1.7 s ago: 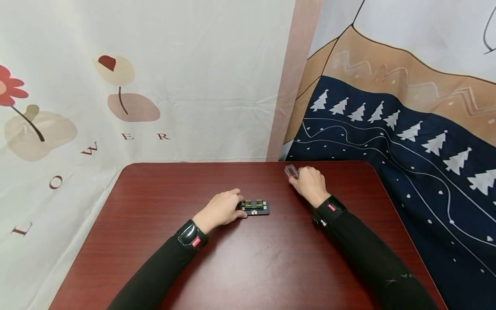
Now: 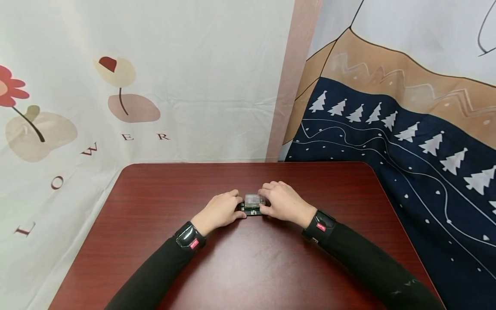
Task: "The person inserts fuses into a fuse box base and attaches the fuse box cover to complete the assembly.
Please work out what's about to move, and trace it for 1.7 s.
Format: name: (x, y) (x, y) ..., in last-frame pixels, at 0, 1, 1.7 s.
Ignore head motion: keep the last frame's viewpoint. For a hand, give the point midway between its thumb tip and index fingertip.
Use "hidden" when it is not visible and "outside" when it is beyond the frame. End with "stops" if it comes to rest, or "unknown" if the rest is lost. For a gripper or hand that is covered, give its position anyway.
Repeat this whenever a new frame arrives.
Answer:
left hand: (245, 213) (250, 203) (249, 205)

